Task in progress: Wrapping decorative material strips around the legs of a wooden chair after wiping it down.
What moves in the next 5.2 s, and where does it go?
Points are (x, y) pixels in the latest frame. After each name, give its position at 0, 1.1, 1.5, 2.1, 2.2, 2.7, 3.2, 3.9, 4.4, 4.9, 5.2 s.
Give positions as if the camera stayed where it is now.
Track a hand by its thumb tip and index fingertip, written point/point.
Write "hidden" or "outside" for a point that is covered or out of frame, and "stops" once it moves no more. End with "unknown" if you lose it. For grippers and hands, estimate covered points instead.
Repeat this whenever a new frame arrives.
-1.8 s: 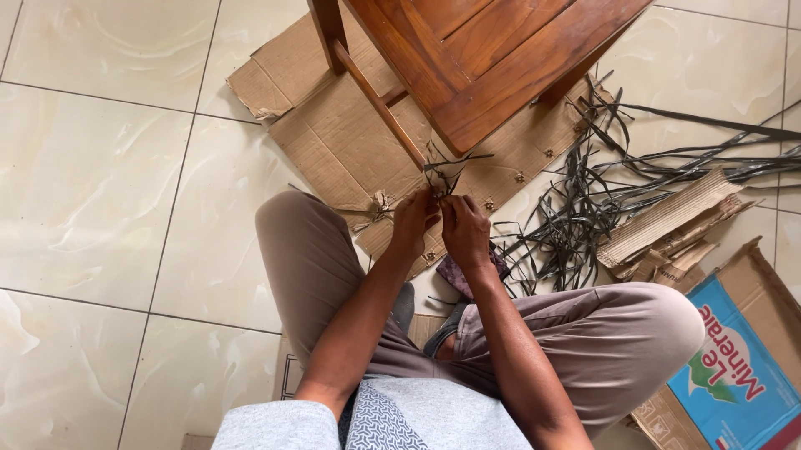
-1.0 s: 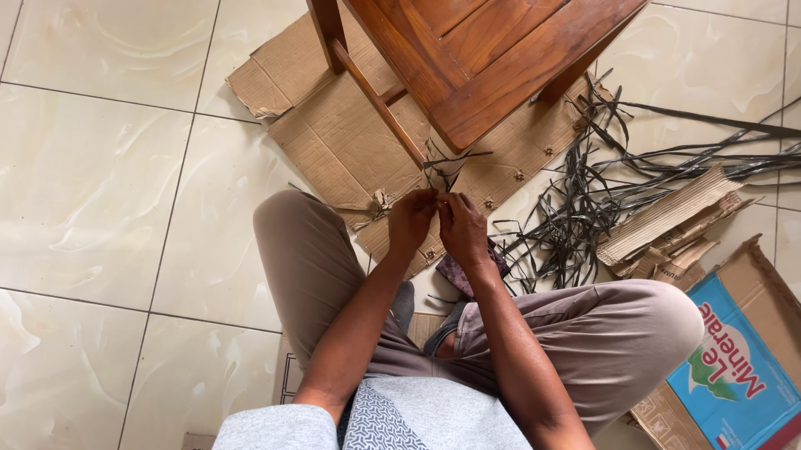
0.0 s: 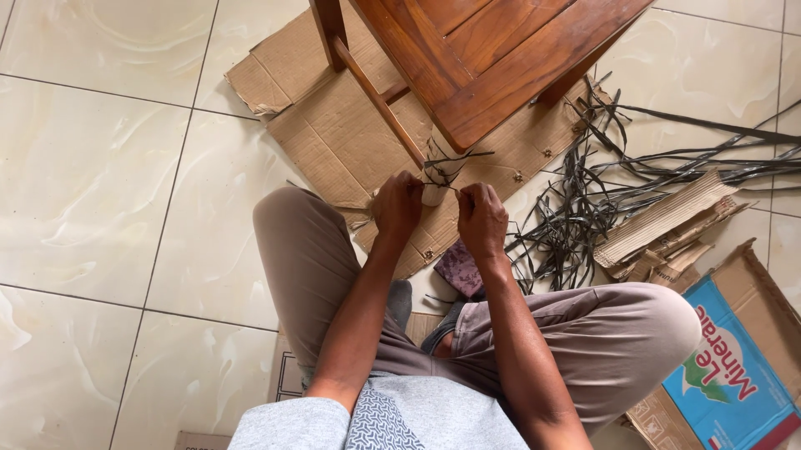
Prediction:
left hand: (420, 184)/(416, 187) (429, 191)/(433, 189) (432, 196)/(437, 190) (448, 202)/(449, 199) (449, 204)/(447, 200) (442, 205)/(443, 203) (438, 201)/(433, 202) (437, 191)/(440, 193) (435, 193)/(439, 192) (435, 200)/(437, 197) (435, 198)/(435, 189)
right hand: (458, 191)/(466, 194) (459, 193)/(454, 192) (462, 194)/(458, 191) (450, 212)/(446, 211) (457, 207)/(454, 203) (445, 193)/(449, 193) stops

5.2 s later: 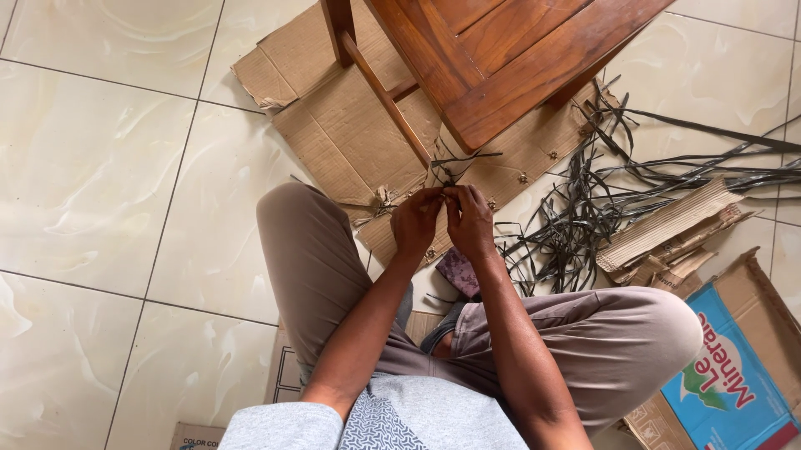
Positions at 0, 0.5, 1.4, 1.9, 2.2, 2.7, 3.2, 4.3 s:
purple cloth: (464, 271) (464, 271) (464, 271) (464, 271) (464, 271) (464, 271) (464, 271) (494, 255)
left hand: (440, 197)/(440, 189) (440, 193)/(440, 189) (437, 189)/(437, 190) (446, 190)/(448, 191) (443, 188)/(446, 189) (448, 191)/(442, 198) (462, 223)/(456, 221) (456, 246)/(454, 238)
right hand: (449, 197)/(449, 190) (447, 194)/(448, 188) (451, 195)/(461, 192) (452, 197)/(455, 199) (452, 198)/(454, 201) (450, 204)/(453, 209) (453, 230)/(457, 225) (516, 248)/(509, 240)

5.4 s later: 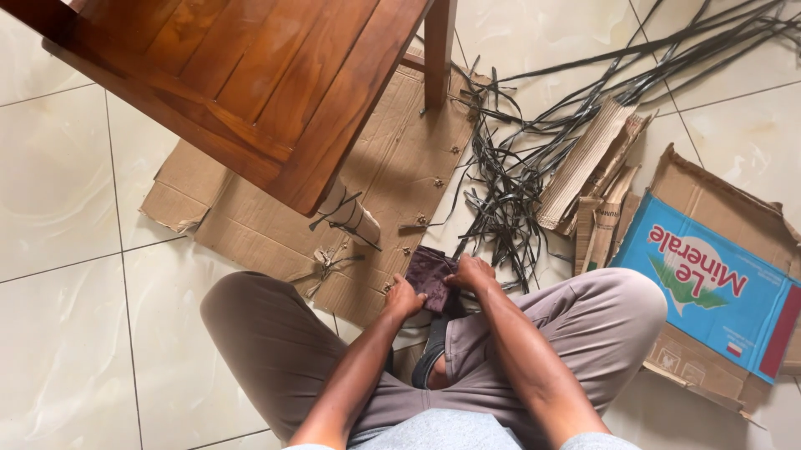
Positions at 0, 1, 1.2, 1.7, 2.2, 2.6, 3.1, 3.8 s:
purple cloth: (432, 278) (405, 200) stops
thin black strip: hidden (425, 238) (413, 242) (406, 243) (360, 202) (356, 214) (353, 215) (363, 229)
left hand: (426, 297)/(398, 280) (409, 247)/(410, 246) (408, 241)/(419, 246) (397, 237)/(398, 236) (335, 208)/(333, 204) (338, 208)/(345, 202) (324, 235)/(323, 237) (365, 244)/(362, 241)
right hand: (444, 283)/(465, 267) (441, 236)/(444, 227) (422, 247)/(414, 241) (425, 234)/(419, 237) (387, 195)/(386, 194) (373, 208)/(375, 203) (393, 213)/(398, 216) (384, 246)/(387, 248)

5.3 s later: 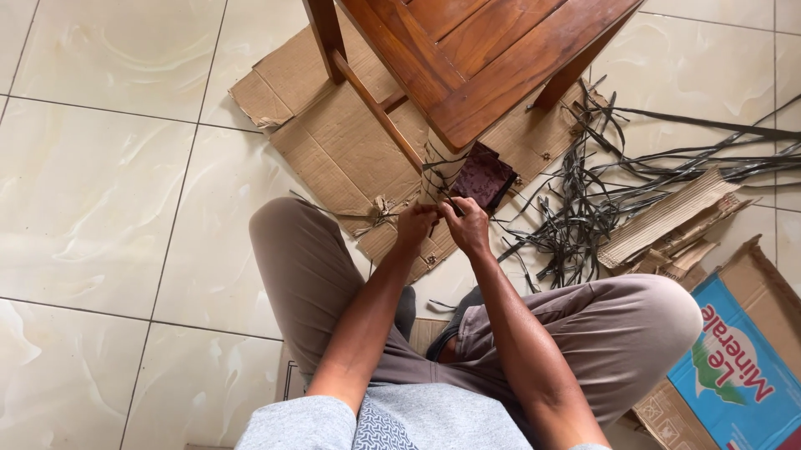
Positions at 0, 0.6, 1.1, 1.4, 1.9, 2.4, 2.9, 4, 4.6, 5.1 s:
left hand: (435, 212)/(439, 206) (432, 216)/(433, 211) (431, 204)/(425, 207) (421, 194)/(428, 204) (431, 202)/(431, 204) (432, 208)/(430, 201) (432, 210)/(430, 206) (421, 200)/(417, 205) (422, 199)/(421, 202) (422, 196)/(423, 197)

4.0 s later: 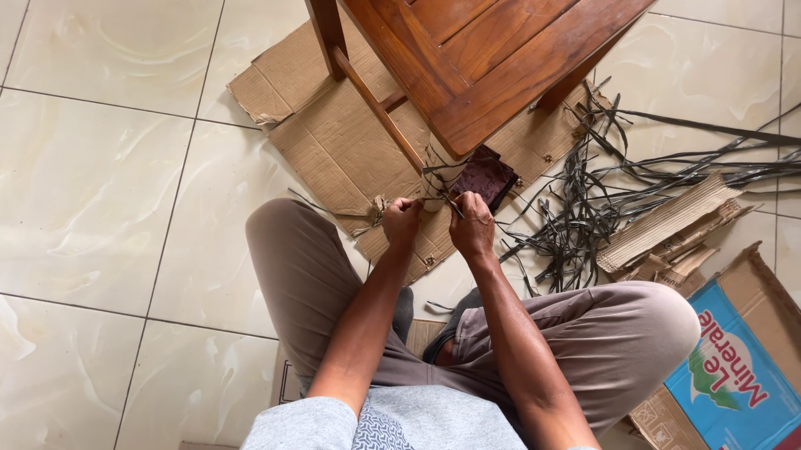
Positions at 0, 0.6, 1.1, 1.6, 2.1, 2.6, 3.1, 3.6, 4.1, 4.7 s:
right hand: (451, 204)/(459, 204) (451, 205)/(459, 204) (449, 206)/(458, 206) (447, 207)/(450, 202) (447, 212)/(447, 203) stops

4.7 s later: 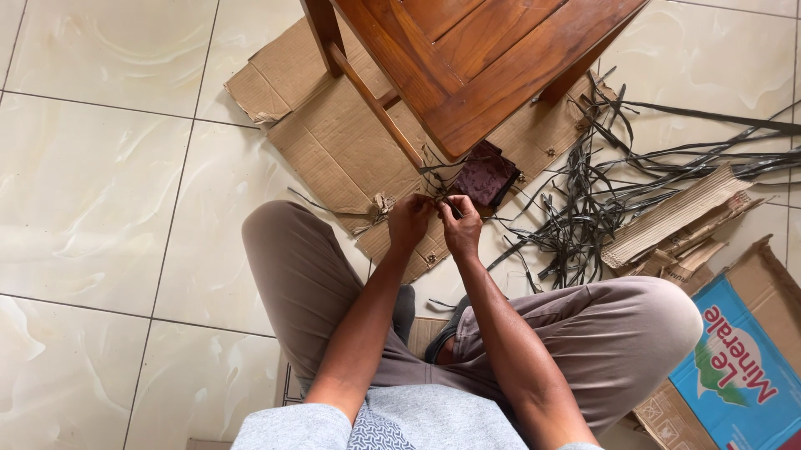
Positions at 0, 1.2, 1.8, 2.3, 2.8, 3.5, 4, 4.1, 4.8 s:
right hand: (441, 201)/(444, 202) (439, 204)/(437, 202) (441, 200)/(439, 203) (441, 202)/(441, 202) (442, 203)/(443, 203) (450, 204)/(457, 201) (442, 212)/(446, 211) (441, 213)/(445, 212) (437, 223)/(442, 221)

